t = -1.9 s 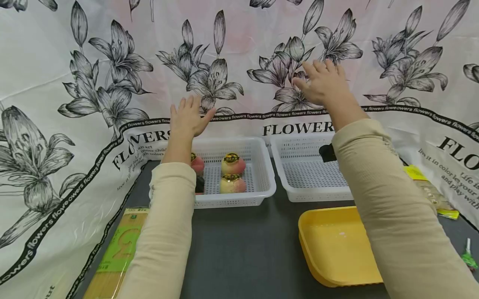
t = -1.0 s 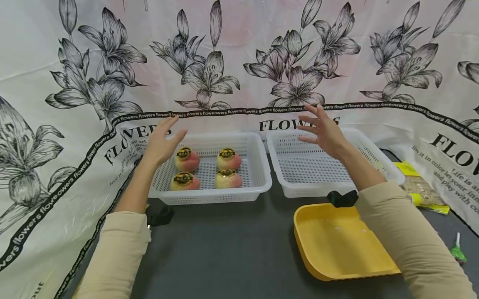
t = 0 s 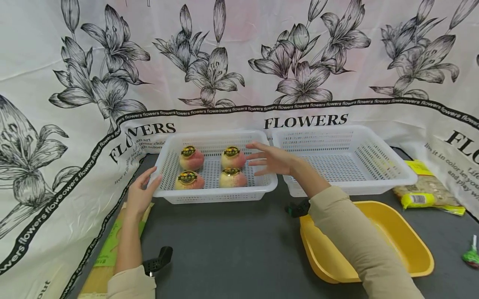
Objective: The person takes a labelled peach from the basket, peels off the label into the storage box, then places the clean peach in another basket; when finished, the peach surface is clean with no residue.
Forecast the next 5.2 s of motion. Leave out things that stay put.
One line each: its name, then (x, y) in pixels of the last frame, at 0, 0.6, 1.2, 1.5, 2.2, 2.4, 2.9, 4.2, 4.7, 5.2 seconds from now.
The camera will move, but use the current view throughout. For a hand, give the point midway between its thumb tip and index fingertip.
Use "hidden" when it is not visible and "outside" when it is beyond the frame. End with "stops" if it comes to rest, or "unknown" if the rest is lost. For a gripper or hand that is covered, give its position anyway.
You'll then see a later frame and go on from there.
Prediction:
yellow-pink peach: (233, 179) (233, 179) (231, 179) (231, 178) (231, 177) (232, 169) (234, 160) (248, 233) (249, 235) (251, 235)
round black and gold label: (232, 171) (232, 171) (230, 170) (230, 171) (231, 168) (231, 159) (236, 151) (248, 225) (249, 228) (254, 229)
right hand: (253, 145) (239, 151) (231, 171) (231, 174) (230, 170) (232, 163) (236, 157) (248, 228) (249, 230) (252, 231)

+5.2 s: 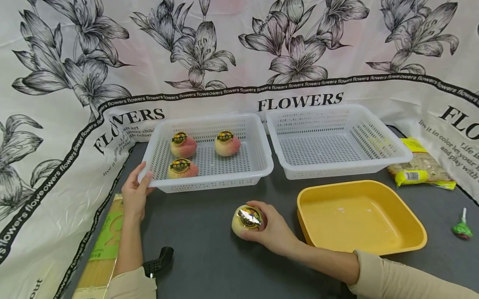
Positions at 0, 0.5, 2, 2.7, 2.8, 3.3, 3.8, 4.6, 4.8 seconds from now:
left hand: (153, 167) (153, 166) (249, 205) (254, 214) stops
right hand: (248, 218) (253, 213) (252, 211) (270, 191) (271, 194) (267, 200) (263, 206) stops

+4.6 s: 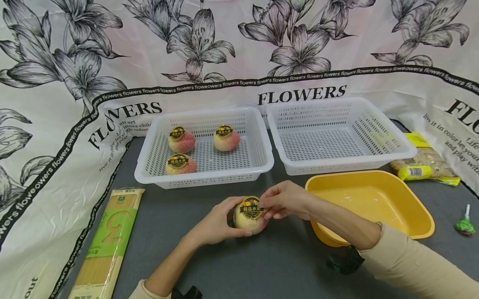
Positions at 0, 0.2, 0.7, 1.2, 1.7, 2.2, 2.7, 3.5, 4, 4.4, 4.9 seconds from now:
round black and gold label: (252, 208) (252, 207) (254, 198) (279, 189) (321, 192) (320, 200) stops
left hand: (254, 213) (254, 213) (253, 213) (253, 212) (254, 213) (254, 213) (253, 213) (253, 213) (252, 213) (252, 213) (239, 201)
right hand: (263, 204) (262, 203) (267, 197) (293, 190) (334, 192) (331, 198) (327, 198) (311, 189) (276, 202) (258, 206) (251, 208)

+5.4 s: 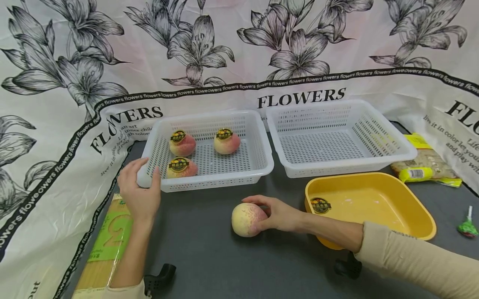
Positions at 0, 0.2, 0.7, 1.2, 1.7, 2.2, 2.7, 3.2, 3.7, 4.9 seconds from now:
yellow-pink peach: (249, 220) (249, 220) (249, 220) (249, 220) (259, 191) (287, 153) (303, 143) (299, 150) (295, 148) (293, 140)
left hand: (158, 163) (147, 165) (151, 168) stops
right hand: (250, 213) (250, 213) (250, 213) (251, 213) (263, 186) (292, 148) (308, 138) (301, 146) (301, 138) (291, 129)

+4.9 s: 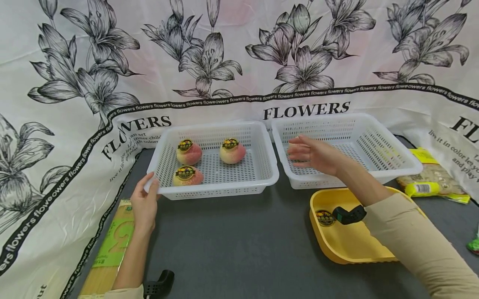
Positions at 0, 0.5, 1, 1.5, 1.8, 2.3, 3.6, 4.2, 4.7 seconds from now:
yellow-pink peach: (188, 178) (188, 178) (188, 178) (188, 178) (188, 178) (187, 177) (197, 155) (223, 195) (249, 223)
round black and gold label: (186, 172) (186, 172) (186, 172) (186, 172) (186, 172) (185, 171) (199, 149) (229, 188) (251, 217)
right hand: (296, 139) (269, 144) (234, 151) (212, 160) (198, 167) (187, 172) (199, 153) (227, 190) (250, 217)

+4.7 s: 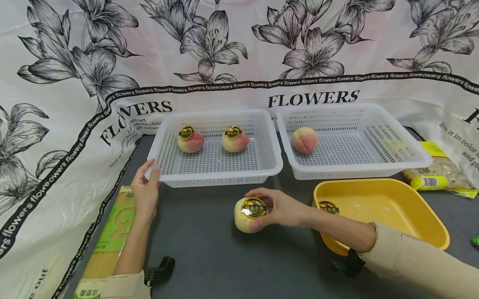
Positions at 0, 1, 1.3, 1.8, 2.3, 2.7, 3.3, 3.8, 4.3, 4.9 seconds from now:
round black and gold label: (254, 208) (258, 211) (258, 210) (255, 209) (257, 210) (257, 210) (259, 212) (259, 209) (295, 194) (340, 232)
left hand: (160, 163) (223, 181) (255, 209) (258, 213) stops
right hand: (252, 209) (256, 212) (257, 211) (264, 198) (275, 194) (272, 200) (268, 210) (268, 205) (309, 194) (347, 226)

